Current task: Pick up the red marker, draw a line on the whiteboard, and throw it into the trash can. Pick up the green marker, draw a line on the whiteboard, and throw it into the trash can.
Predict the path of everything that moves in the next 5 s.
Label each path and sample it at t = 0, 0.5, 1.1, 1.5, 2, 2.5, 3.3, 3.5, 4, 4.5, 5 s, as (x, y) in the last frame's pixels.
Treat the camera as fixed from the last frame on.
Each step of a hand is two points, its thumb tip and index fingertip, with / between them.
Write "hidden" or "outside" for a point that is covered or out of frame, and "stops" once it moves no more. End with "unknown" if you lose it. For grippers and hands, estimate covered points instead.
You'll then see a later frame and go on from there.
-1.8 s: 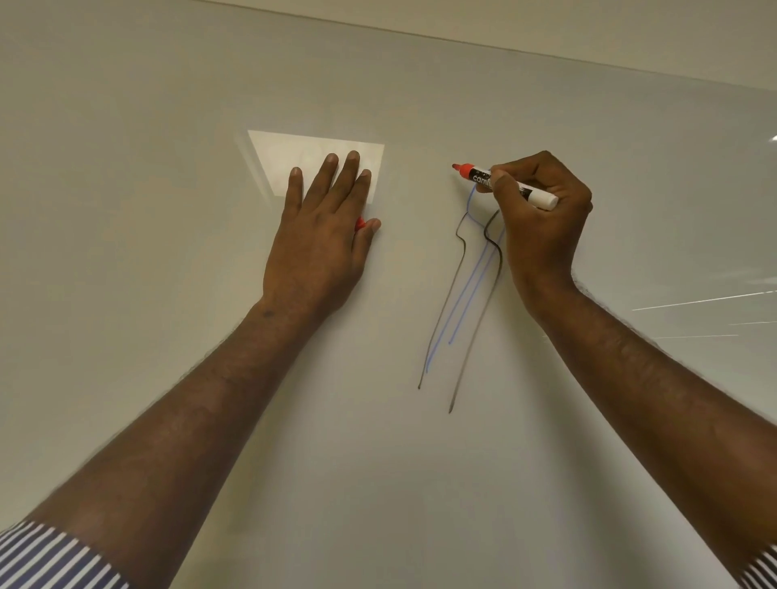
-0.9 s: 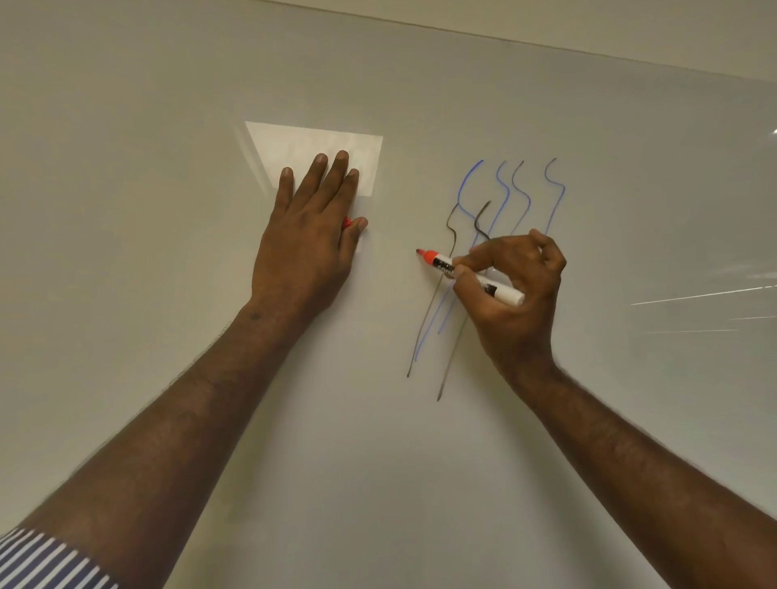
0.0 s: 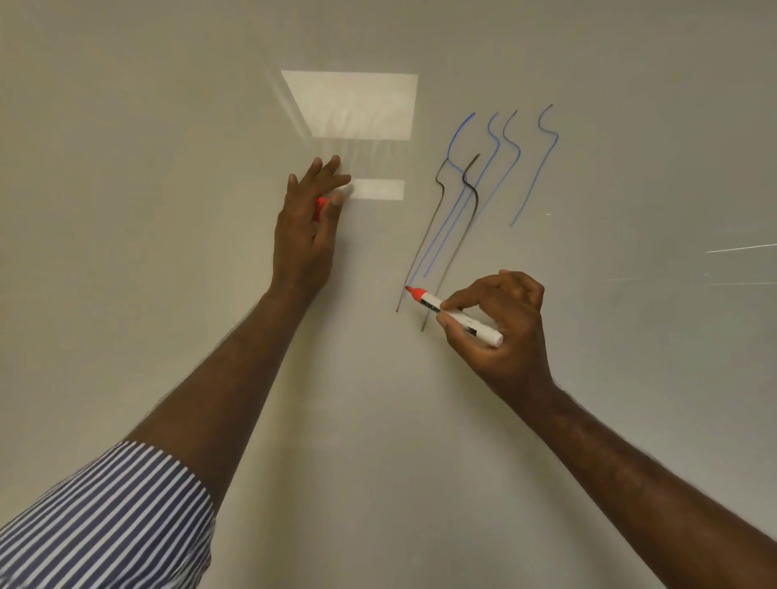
red whiteboard marker: (455, 316) (491, 362) (485, 447) (478, 451) (491, 445) (546, 440) outside outside outside outside outside
left hand: (334, 194)/(347, 180) (342, 327)/(358, 296) (384, 407)/(404, 371) (405, 414)/(420, 374) (450, 420)/(491, 420) (528, 425)/(561, 425) outside outside outside outside outside
right hand: (444, 312)/(449, 307) (494, 370)/(504, 358) (496, 464)/(505, 448) (501, 470)/(504, 452) (513, 455)/(518, 452) (585, 444)/(576, 453) outside outside outside outside outside

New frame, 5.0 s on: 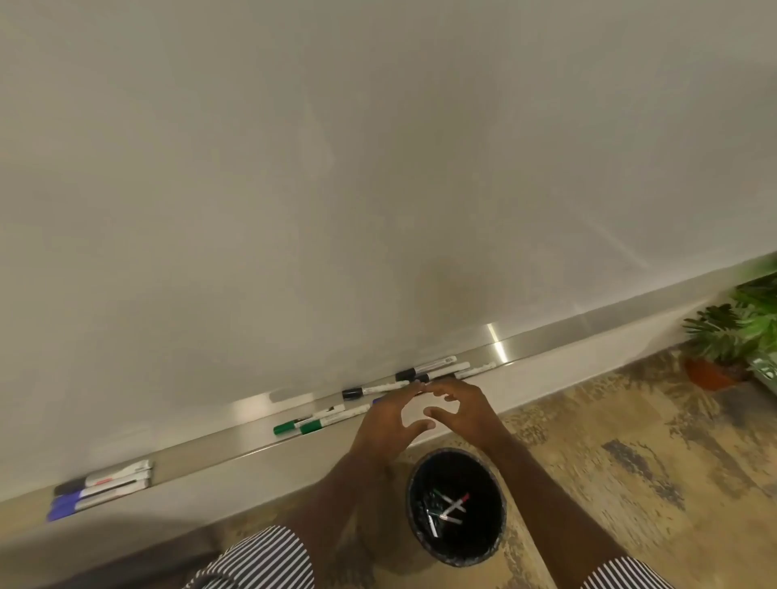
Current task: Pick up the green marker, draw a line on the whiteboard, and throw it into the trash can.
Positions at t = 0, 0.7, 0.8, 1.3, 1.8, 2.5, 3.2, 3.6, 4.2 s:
green whiteboard marker: (335, 418) (335, 418) (335, 418) (336, 387) (302, 340) (216, 222) (110, 129) hidden hidden
left hand: (433, 421)/(420, 384) (319, 444)/(317, 418) (318, 439)/(317, 414) (308, 414)/(311, 392) (272, 351)/(267, 338) (45, 253)/(86, 199) outside unknown
right hand: (423, 410)/(423, 389) (350, 428)/(345, 411) (350, 419)/(342, 406) (350, 379)/(341, 379) (321, 313)/(330, 324) (162, 211)/(163, 228) (44, 100)/(24, 110) unknown

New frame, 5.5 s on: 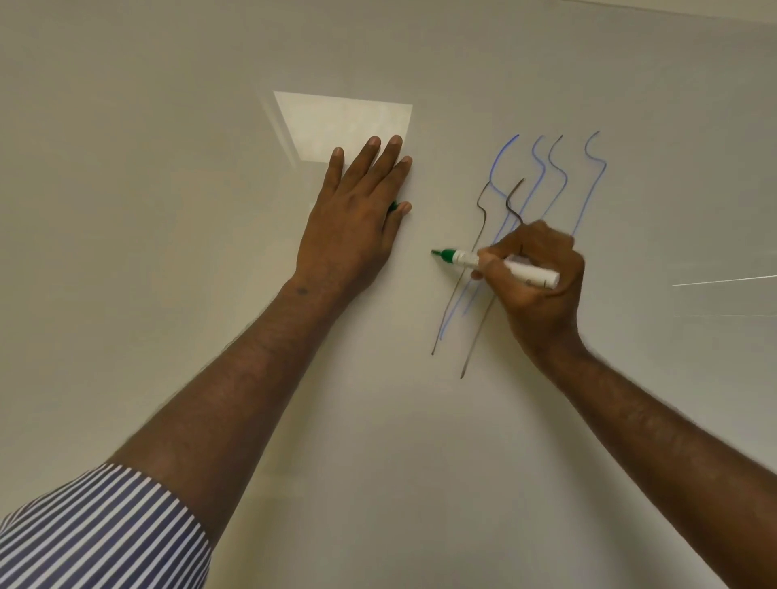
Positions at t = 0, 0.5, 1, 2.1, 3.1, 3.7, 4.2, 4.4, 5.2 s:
green whiteboard marker: (497, 266) (424, 395) (532, 156) (454, 368) (472, 453) (436, 524) (439, 527) (445, 535) (544, 552)
left hand: (401, 198)/(398, 152) (401, 200)/(399, 154) (401, 200)/(397, 155) (395, 215)/(391, 170) (316, 370)/(334, 325) (338, 467)/(326, 399) (345, 476)/(326, 403) (360, 481)/(343, 406) (461, 518)/(497, 483)
right hand: (485, 253)/(486, 266) (407, 383)/(407, 383) (521, 138)/(518, 147) (444, 357)/(442, 357) (468, 457)/(470, 444) (439, 529)/(438, 509) (443, 529)/(442, 507) (444, 530)/(443, 505) (533, 535)/(513, 519)

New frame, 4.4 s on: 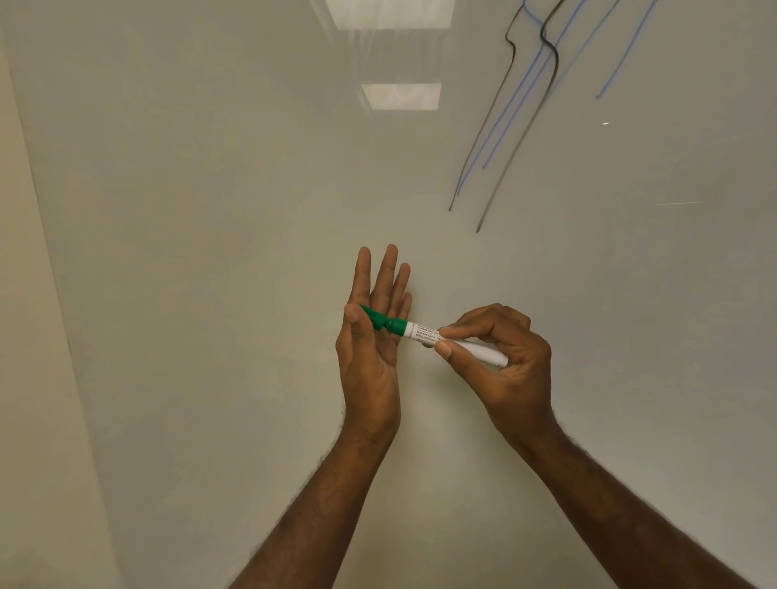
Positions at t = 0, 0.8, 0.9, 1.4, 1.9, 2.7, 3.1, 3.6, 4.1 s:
green whiteboard marker: (442, 340) (519, 350) (532, 363) (615, 491) outside outside outside hidden hidden
left hand: (367, 287)/(363, 247) (451, 321)/(490, 305) (483, 335)/(498, 325) (587, 486)/(588, 471) outside outside outside outside outside
right hand: (444, 341)/(447, 328) (512, 339)/(499, 331) (538, 350)/(524, 343) (619, 496)/(608, 477) outside outside outside outside outside

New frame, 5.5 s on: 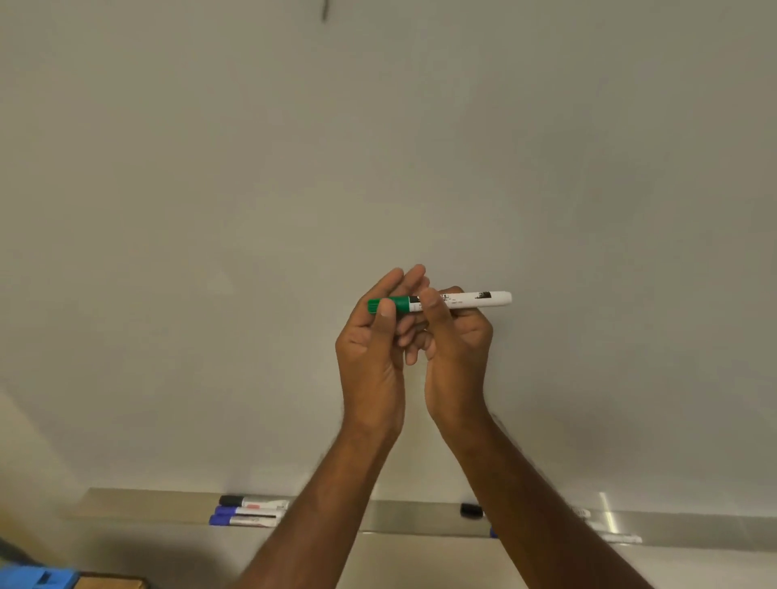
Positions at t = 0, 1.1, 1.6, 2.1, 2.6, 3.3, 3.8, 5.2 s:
green whiteboard marker: (439, 301) (403, 173) outside outside outside outside outside outside
left hand: (386, 298)/(402, 274) (254, 173)/(286, 181) outside outside outside outside outside outside
right hand: (425, 293)/(416, 307) (393, 158)/(373, 167) outside outside outside outside outside outside

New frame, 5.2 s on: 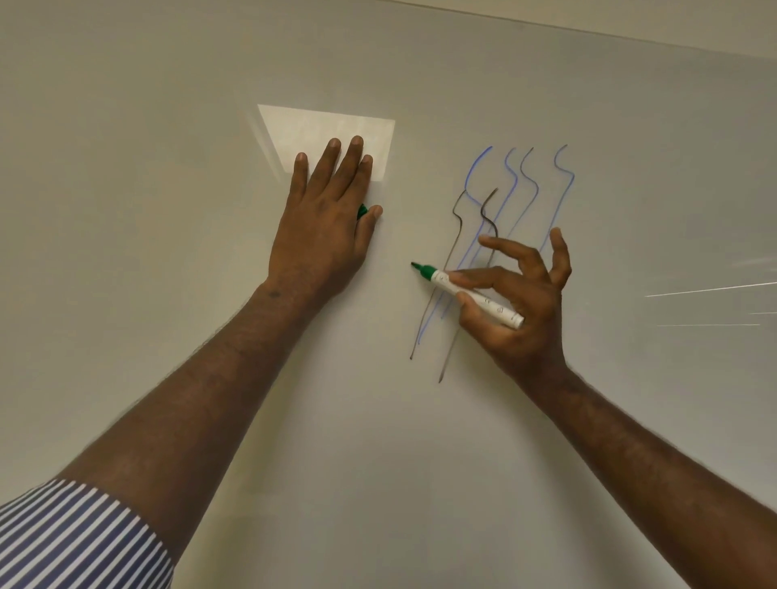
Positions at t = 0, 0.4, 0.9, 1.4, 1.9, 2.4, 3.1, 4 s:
green whiteboard marker: (469, 294) (456, 348) (451, 443) (438, 559) (400, 587) outside outside outside
left hand: (373, 203)/(359, 152) (362, 229)/(360, 192) (280, 363)/(320, 338) (274, 473)/(325, 413) (293, 488)/(335, 427) (318, 511)/(383, 515) outside outside
right hand: (461, 293)/(456, 278) (445, 348)/(440, 330) (442, 445)/(436, 422) (426, 566)/(418, 536) (394, 584)/(389, 542) (378, 584)/(386, 552) outside outside

